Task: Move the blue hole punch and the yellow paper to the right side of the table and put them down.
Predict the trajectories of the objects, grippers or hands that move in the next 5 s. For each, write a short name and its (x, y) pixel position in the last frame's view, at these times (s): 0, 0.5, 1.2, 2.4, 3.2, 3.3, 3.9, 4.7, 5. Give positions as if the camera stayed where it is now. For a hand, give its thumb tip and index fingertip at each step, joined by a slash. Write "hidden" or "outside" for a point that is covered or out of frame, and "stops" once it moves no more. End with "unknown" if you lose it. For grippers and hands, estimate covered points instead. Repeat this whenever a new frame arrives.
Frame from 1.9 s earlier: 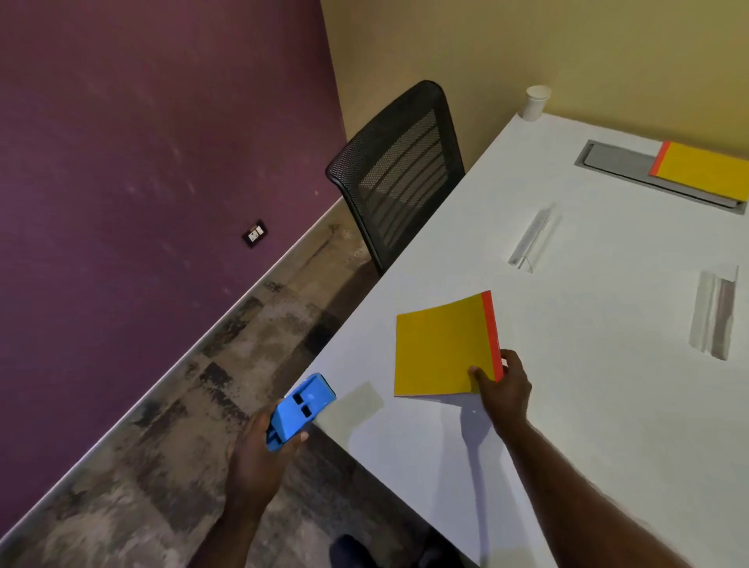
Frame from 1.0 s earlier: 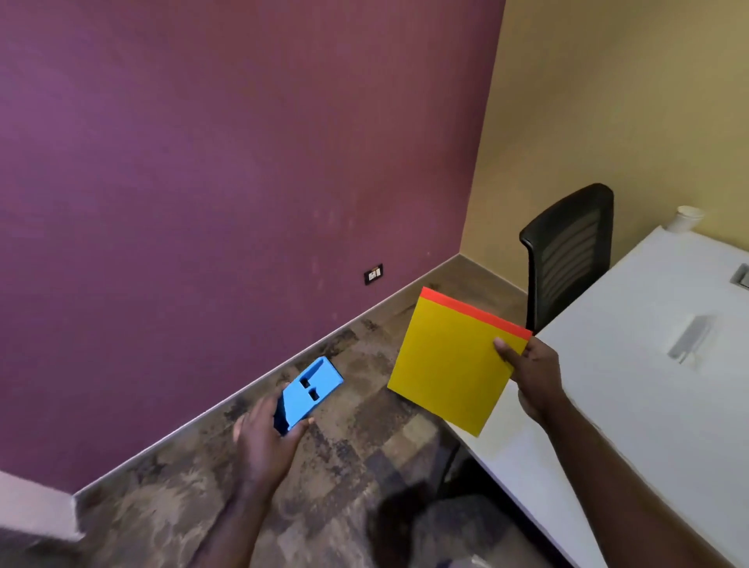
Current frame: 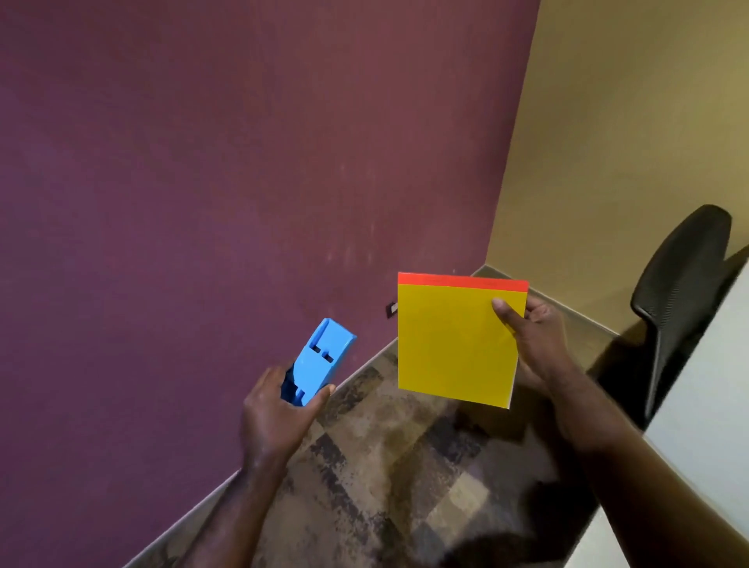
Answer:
blue hole punch: (320, 361) (386, 251) (509, 167) (704, 127) outside outside outside outside outside
yellow paper pad with red strip: (459, 338) (496, 267) (605, 190) outside outside outside outside outside outside
left hand: (332, 389)/(300, 361) (392, 277)/(378, 254) (502, 193)/(498, 175) (684, 149)/(698, 132) outside outside outside outside outside
right hand: (495, 301)/(492, 297) (530, 217)/(530, 218) (652, 151)/(653, 153) outside outside outside outside outside outside

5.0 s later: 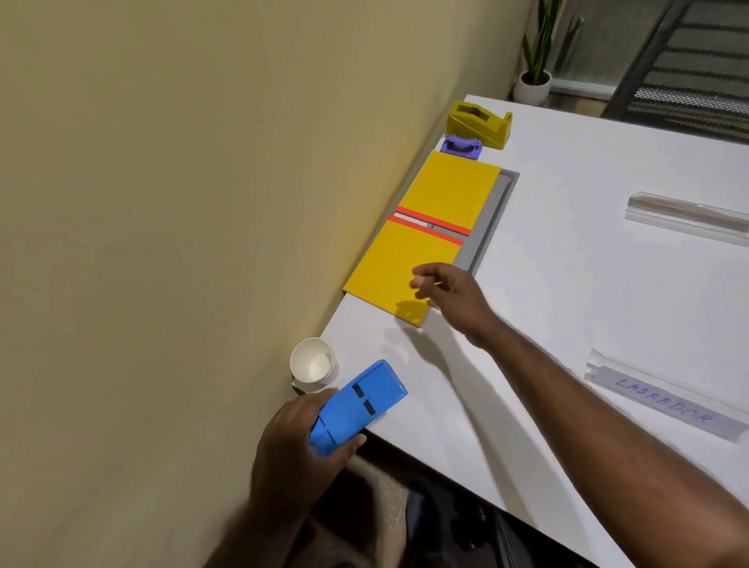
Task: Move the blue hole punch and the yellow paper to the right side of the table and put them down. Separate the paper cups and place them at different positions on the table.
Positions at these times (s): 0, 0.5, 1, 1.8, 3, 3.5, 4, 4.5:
blue hole punch: (358, 405) (381, 392) (394, 334) (369, 327) stops
white paper cup: (312, 361) (312, 361) (312, 361) (312, 361) (315, 363) (327, 435) outside hidden
left hand: (364, 442)/(336, 396) (377, 416)/(361, 372) (381, 451)/(371, 409) (382, 453)/(365, 406) (363, 462)/(351, 414) (321, 517)/(306, 461) outside unknown
right hand: (418, 280)/(413, 275) (395, 413)/(380, 367) (398, 359)/(414, 326) (373, 351)/(395, 320) (303, 393)/(318, 341) (300, 494)/(340, 399) outside unknown

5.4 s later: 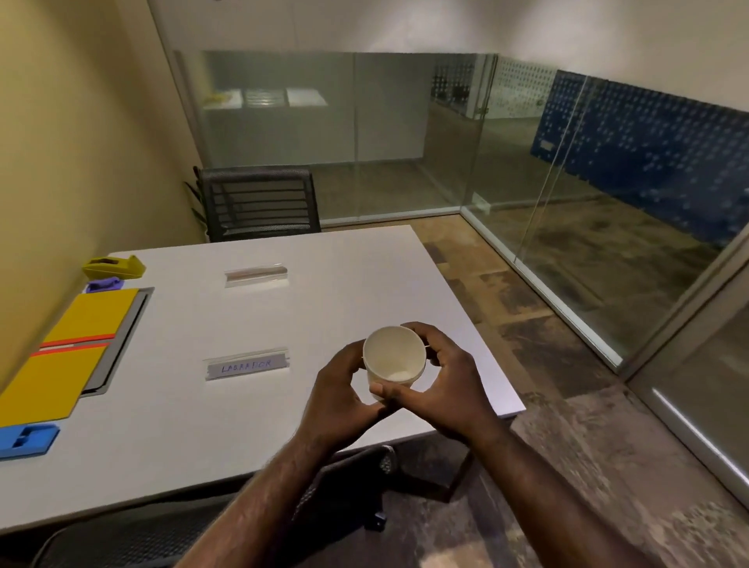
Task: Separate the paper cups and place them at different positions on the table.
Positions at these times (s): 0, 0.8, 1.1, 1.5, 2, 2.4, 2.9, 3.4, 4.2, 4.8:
white paper cup: (394, 355) (316, 283) (319, 267) (307, 324) (302, 343) stops
white paper cup: (386, 384) (299, 327) (278, 328) (265, 348) (265, 353) (265, 348) (311, 342) (428, 312) (606, 257) (556, 217)
left hand: (406, 395)/(388, 345) (319, 341)/(291, 316) (301, 341)/(266, 323) (295, 358)/(256, 345) (298, 367)/(262, 343) (297, 361)/(260, 341) (338, 358)/(306, 335) (445, 327)/(417, 304) (614, 277)/(595, 251) (563, 229)/(547, 214)
right hand: (374, 389)/(398, 326) (308, 287)/(317, 260) (316, 268)/(320, 249) (306, 331)/(309, 308) (304, 350)/(305, 326) (315, 351)/(319, 319) (360, 338)/(364, 301) (437, 329)/(442, 290) (607, 262)/(606, 245) (552, 218)/(556, 208)

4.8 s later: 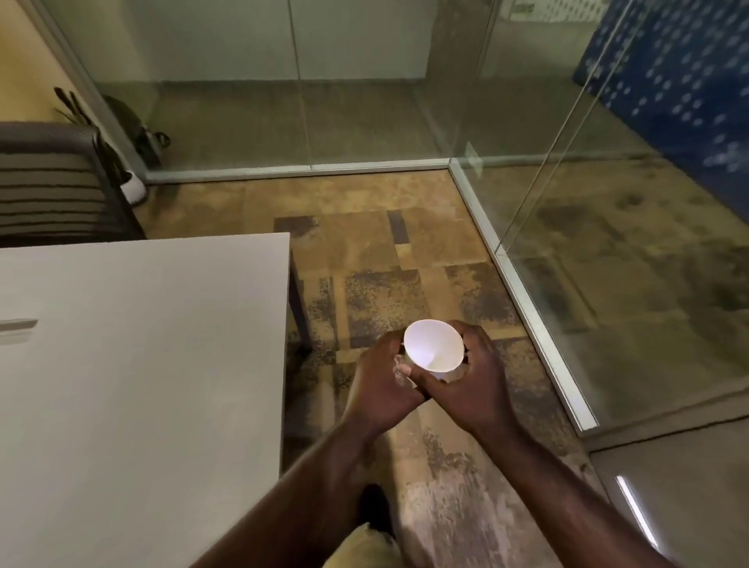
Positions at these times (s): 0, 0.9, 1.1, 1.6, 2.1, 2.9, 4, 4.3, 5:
white paper cup: (433, 350) (383, 141) (365, 120) (286, 86) (223, 86) (133, 129) (63, 261) (39, 289) (31, 302)
left hand: (442, 379)/(422, 332) (367, 170)/(340, 156) (348, 157)/(321, 148) (278, 120)/(252, 115) (224, 116)/(196, 114) (167, 182)/(144, 197) (189, 258)/(177, 288) stops
right hand: (407, 370)/(441, 322) (373, 145)/(379, 128) (356, 125)/(358, 110) (284, 94)/(279, 83) (226, 92)/(210, 84) (149, 129)/(114, 136) (83, 256)/(47, 271) (62, 284)/(22, 298) (57, 294)/outside

